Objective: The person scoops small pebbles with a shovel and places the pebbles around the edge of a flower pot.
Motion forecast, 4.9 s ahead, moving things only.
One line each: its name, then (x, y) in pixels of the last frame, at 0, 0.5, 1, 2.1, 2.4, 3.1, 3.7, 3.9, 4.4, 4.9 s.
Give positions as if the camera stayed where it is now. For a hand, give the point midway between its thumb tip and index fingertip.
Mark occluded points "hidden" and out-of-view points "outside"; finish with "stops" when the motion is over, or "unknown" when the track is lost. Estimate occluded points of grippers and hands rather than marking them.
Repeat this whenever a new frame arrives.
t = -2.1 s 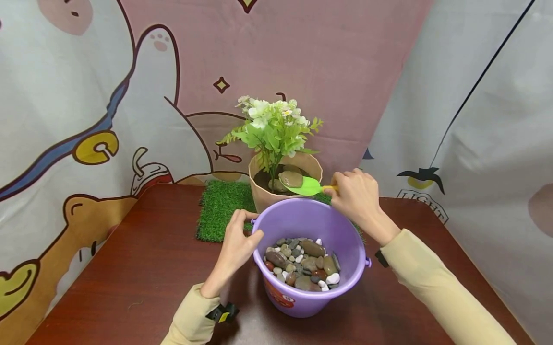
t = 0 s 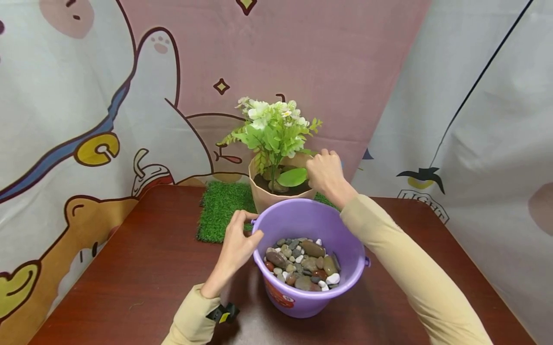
green toy shovel with yellow handle: (300, 175) (306, 172) (316, 194) (309, 247) (307, 250) (300, 247) (301, 242) (303, 239) (306, 229) (308, 211)
reddish-brown pebble: (276, 259) (276, 259) (276, 259) (276, 259) (274, 258) (274, 244) (274, 236) (275, 232) (277, 220) (281, 200)
right hand: (320, 176) (327, 172) (343, 196) (332, 237) (329, 243) (325, 244) (329, 240) (330, 238) (336, 230) (338, 213)

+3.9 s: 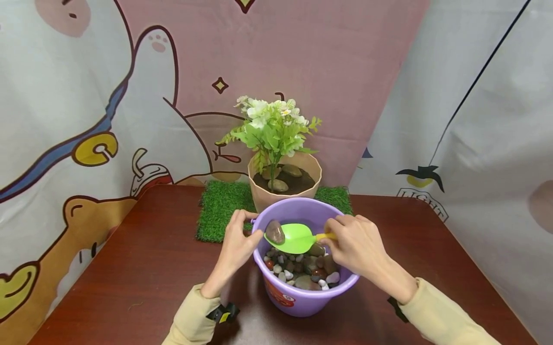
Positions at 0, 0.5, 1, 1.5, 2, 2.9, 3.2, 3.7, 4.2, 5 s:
green toy shovel with yellow handle: (303, 239) (306, 228) (308, 210) (303, 187) (295, 183) (286, 183) (281, 181) (288, 174) (304, 185) (324, 223)
reddish-brown pebble: (275, 232) (277, 219) (281, 199) (280, 179) (271, 179) (265, 179) stops
right hand: (330, 238) (336, 229) (337, 212) (331, 190) (317, 181) (306, 183) (304, 181) (311, 176) (332, 188) (352, 221)

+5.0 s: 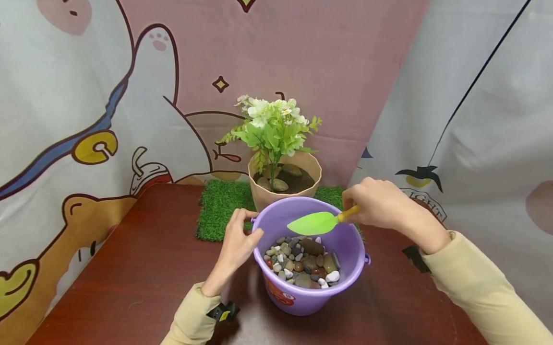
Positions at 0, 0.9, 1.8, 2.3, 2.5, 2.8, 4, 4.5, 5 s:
green toy shovel with yellow handle: (324, 222) (332, 239) (327, 236) (325, 239) (324, 240) (321, 242) (303, 244) stops
oblong olive-brown pebble: (312, 246) (312, 246) (303, 246) (297, 250) (297, 250) (292, 250) (277, 246) (273, 247) (272, 250)
right hand: (353, 220) (345, 217) (350, 225) (346, 230) (345, 231) (344, 233) (326, 237) stops

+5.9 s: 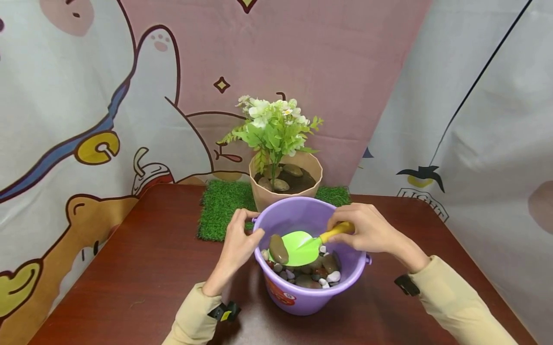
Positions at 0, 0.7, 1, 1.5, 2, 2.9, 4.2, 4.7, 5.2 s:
green toy shovel with yellow handle: (308, 246) (317, 232) (320, 219) (322, 197) (322, 183) (318, 177) (322, 201) (324, 218) (323, 232)
oblong olive-brown pebble: (278, 249) (288, 231) (290, 215) (294, 189) (295, 177) (295, 186) stops
right hand: (336, 239) (346, 225) (350, 216) (348, 197) (346, 183) (348, 177) (351, 195) (348, 203) (335, 216)

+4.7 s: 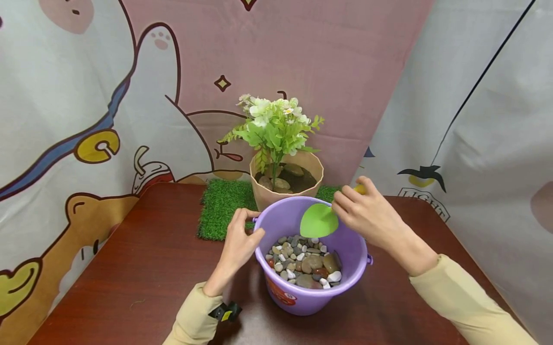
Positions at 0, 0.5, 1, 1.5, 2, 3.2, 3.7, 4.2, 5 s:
green toy shovel with yellow handle: (325, 218) (324, 232) (319, 236) (318, 236) (320, 238) (316, 245) (313, 247) (314, 248) (298, 255)
rounded gray-tan pebble: (314, 262) (314, 262) (314, 262) (314, 262) (312, 263) (301, 267) (297, 267) (296, 267) (287, 279)
right hand: (350, 203) (336, 216) (329, 214) (327, 217) (329, 218) (331, 227) (329, 229) (328, 229) (315, 237)

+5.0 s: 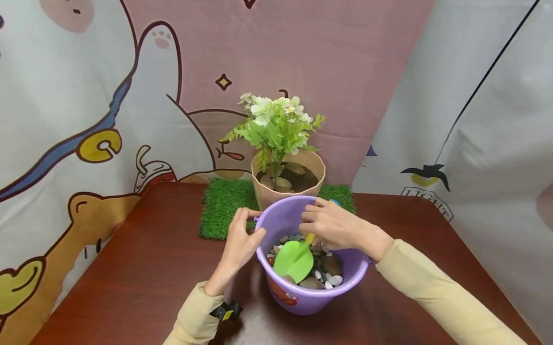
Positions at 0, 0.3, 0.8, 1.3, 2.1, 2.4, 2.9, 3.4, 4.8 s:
green toy shovel with yellow handle: (299, 255) (302, 258) (303, 253) (311, 243) (301, 243) (301, 240) (303, 236) (314, 224) (331, 185)
rounded gray-tan pebble: (288, 279) (286, 278) (276, 247) (276, 247) (278, 242) (275, 244) (276, 238) (288, 224) (306, 182)
right hand: (316, 237) (320, 245) (325, 241) (334, 234) (326, 234) (322, 232) (326, 230) (341, 218) (357, 182)

